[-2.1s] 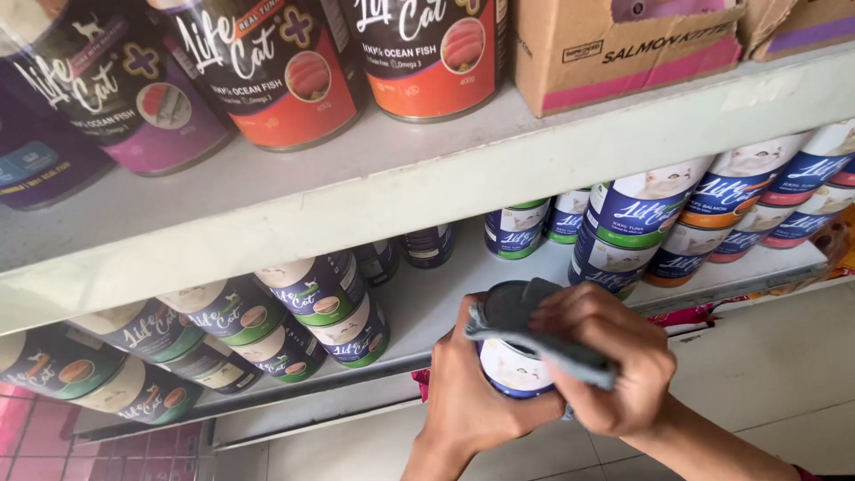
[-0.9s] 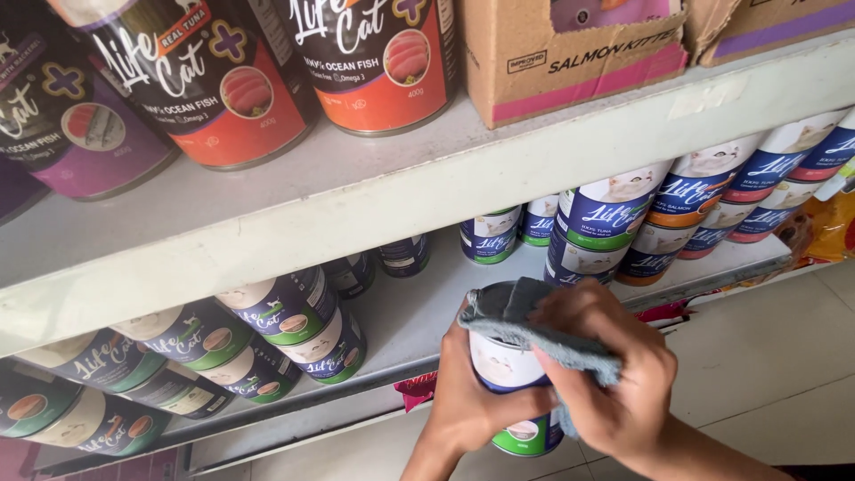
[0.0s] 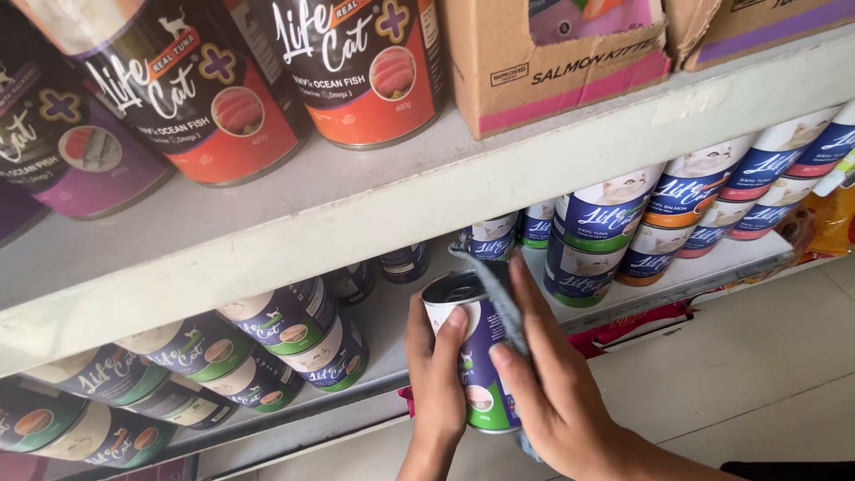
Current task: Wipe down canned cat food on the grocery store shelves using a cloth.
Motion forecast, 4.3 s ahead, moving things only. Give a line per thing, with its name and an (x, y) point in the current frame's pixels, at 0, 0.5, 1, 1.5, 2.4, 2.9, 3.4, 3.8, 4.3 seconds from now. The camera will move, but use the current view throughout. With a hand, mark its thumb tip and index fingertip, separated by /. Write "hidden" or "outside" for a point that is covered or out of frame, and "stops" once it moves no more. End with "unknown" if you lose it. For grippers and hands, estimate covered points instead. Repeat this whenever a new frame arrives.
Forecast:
blue-gray cloth: (500, 305) (553, 413) (528, 291) (531, 418) (500, 299) (530, 388) (484, 303) (543, 394) (483, 293)
blue, white and green cat food can: (478, 353) (498, 360) (489, 350) (466, 325) (441, 319) (467, 328) (449, 319) (468, 339) (439, 312)
left hand: (457, 312)/(456, 284) (509, 364)/(497, 304) (461, 328)/(468, 286) (401, 307)/(418, 272) (434, 317)/(426, 282) (447, 309)/(449, 277) (427, 294)/(445, 280) (417, 317)/(439, 288) (445, 317)/(427, 281)
right hand: (504, 346)/(517, 265) (533, 280)/(492, 297) (533, 281)/(487, 263) (497, 288)/(465, 276) (495, 336)/(477, 301) (507, 266)/(465, 285) (474, 324)/(474, 257) (508, 264)/(460, 285) (477, 338)/(466, 286)

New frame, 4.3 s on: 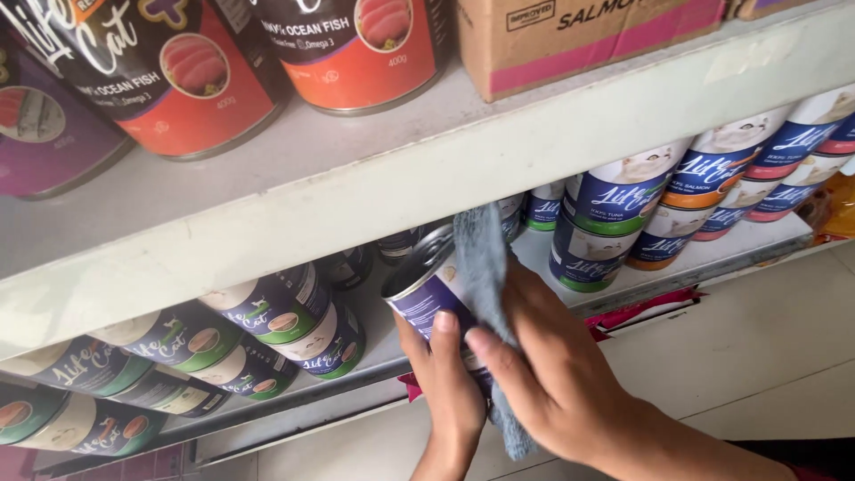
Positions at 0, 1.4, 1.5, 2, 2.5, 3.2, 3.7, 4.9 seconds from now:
blue-gray cloth: (486, 287) (506, 402) (498, 303) (549, 390) (497, 346) (489, 314) (528, 379) (499, 416)
blue, white and green cat food can: (438, 305) (454, 308) (440, 303) (473, 335) (456, 299) (443, 295) (466, 310) (418, 314)
left hand: (444, 311)/(425, 270) (446, 307)/(418, 254) (438, 306)/(406, 253) (441, 349)/(437, 271) (470, 285)/(470, 267) (462, 287)/(445, 258) (450, 303)/(439, 263) (479, 330)/(348, 284)
right hand: (479, 338)/(467, 279) (520, 293)/(474, 290) (479, 356)/(488, 275) (527, 246)/(468, 264) (490, 306)/(478, 239) (480, 330)/(472, 261) (530, 248)/(478, 263) (491, 274)/(449, 312)

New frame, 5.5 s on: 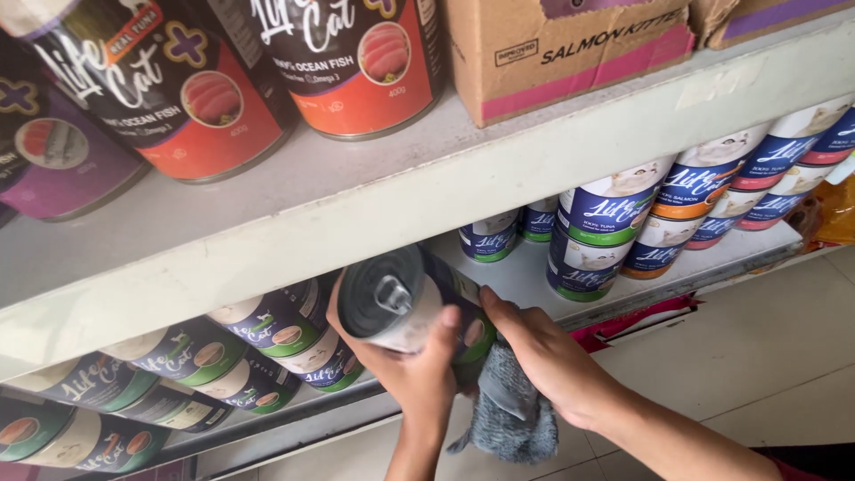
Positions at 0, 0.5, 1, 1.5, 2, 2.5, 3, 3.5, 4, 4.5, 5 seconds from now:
blue-gray cloth: (510, 412) (541, 379) (546, 376) (530, 398) (508, 409) (525, 398) (592, 299) (400, 391) (452, 397) (456, 412) (452, 388)
blue, white and green cat food can: (414, 314) (519, 248) (521, 246) (519, 250) (520, 263) stops
blue, white and green cat food can: (398, 260) (398, 260) (398, 260) (398, 260) (403, 256) (431, 244) (450, 282) (428, 312) (440, 330) (429, 340) (429, 343)
left hand: (454, 308)/(352, 275) (560, 265)/(481, 216) (555, 268)/(472, 209) (545, 284)/(480, 240) (441, 246)/(381, 216) (456, 264)/(391, 216) (492, 309)/(420, 252) (461, 366)/(408, 298) (477, 368)/(402, 301) (473, 388)/(399, 308) (483, 396)/(415, 308)
right hand: (495, 300)/(471, 329) (514, 406)/(575, 392) (523, 402)/(582, 396) (517, 425)/(574, 418) (493, 438)/(555, 438) (504, 427)/(569, 419) (590, 258)/(568, 251) (435, 426)/(419, 350) (453, 411)/(452, 364) (444, 430)/(439, 378) (442, 429)/(426, 386)

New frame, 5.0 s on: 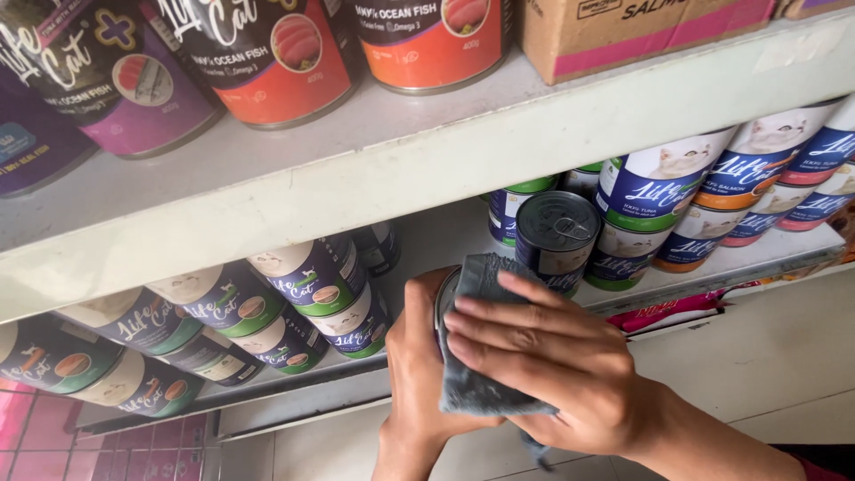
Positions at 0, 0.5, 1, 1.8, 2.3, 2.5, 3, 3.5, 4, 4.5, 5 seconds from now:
blue-gray cloth: (488, 347) (519, 330) (489, 293) (533, 266) (577, 399) (524, 265) (578, 400) (481, 267) (551, 404) (538, 365) (503, 360)
blue, white and green cat food can: (457, 314) (458, 324) (435, 305) (482, 301) (497, 320) (474, 310) (502, 325) (470, 324) (491, 324) (470, 293) (479, 308)
left hand: (514, 361)/(450, 274) (523, 360)/(446, 283) (473, 326)/(433, 272) (433, 276)/(470, 268) (510, 324)/(482, 271) (458, 298)/(449, 264) (502, 312)/(480, 278) (459, 294)/(450, 275) (470, 292)/(477, 260) (437, 243)/(461, 228) (425, 253)/(466, 236)
right hand: (476, 385)/(463, 342) (541, 387)/(528, 278) (490, 362)/(486, 258) (520, 296)/(514, 241) (551, 243)/(489, 268) (529, 293)/(493, 253) (544, 239)/(486, 255) (495, 303)/(476, 222) (502, 251)/(489, 194) (475, 215)/(466, 204) (469, 233)/(471, 222)

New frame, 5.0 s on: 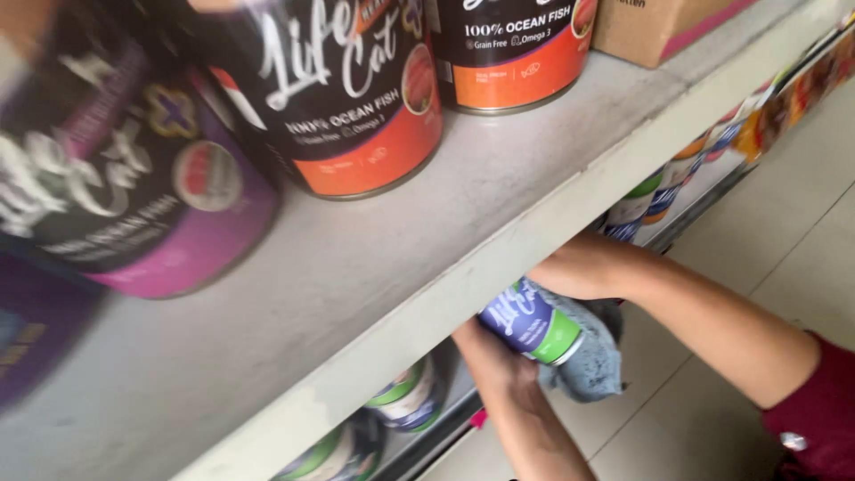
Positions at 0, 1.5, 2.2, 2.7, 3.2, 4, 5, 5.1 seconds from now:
blue-gray cloth: (588, 361) (612, 389) (616, 380) (633, 337) (655, 455) (636, 446) (607, 430) (606, 434)
blue, white and green cat food can: (529, 321) (534, 364) (566, 361) (573, 368) (558, 367) (582, 338) (664, 309) (707, 313)
left hand: (451, 288)/(476, 256) (493, 332)/(487, 299) (523, 326)/(501, 288) (560, 324)/(511, 287) (512, 336)/(498, 306) (656, 320)/(502, 303) (729, 316)/(604, 276) (758, 327)/(651, 278)
right hand: (499, 250)/(485, 240) (567, 314)/(512, 243) (547, 246)/(490, 249) (641, 346)/(572, 251) (618, 337)/(550, 293) (594, 284)/(542, 312) (581, 299)/(548, 298) (592, 289)/(555, 291)

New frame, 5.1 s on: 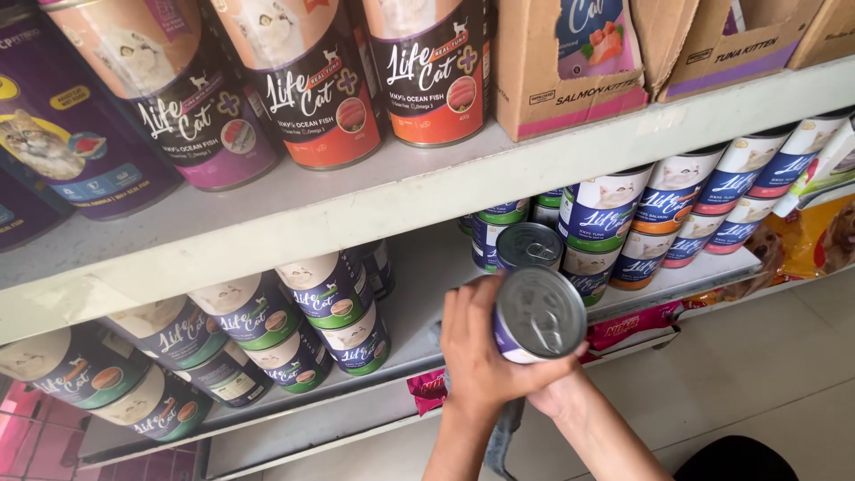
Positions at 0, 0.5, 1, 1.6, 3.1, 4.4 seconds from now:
blue-gray cloth: (502, 434) (527, 406) (480, 382) (395, 267) (482, 348) (558, 351)
blue, white and green cat food can: (537, 318) (512, 286) (457, 255) hidden (440, 259) (537, 210)
left hand: (581, 347)/(498, 278) (574, 315)/(476, 246) (480, 234)/(423, 210) (405, 247)/(409, 216) (404, 229)/(431, 211) (564, 198)/(523, 165)
right hand: (533, 315)/(507, 309) (559, 297)/(532, 279) (488, 297)/(477, 293) (399, 315)/(405, 243) (454, 240)/(455, 247) (624, 350)/(603, 325)

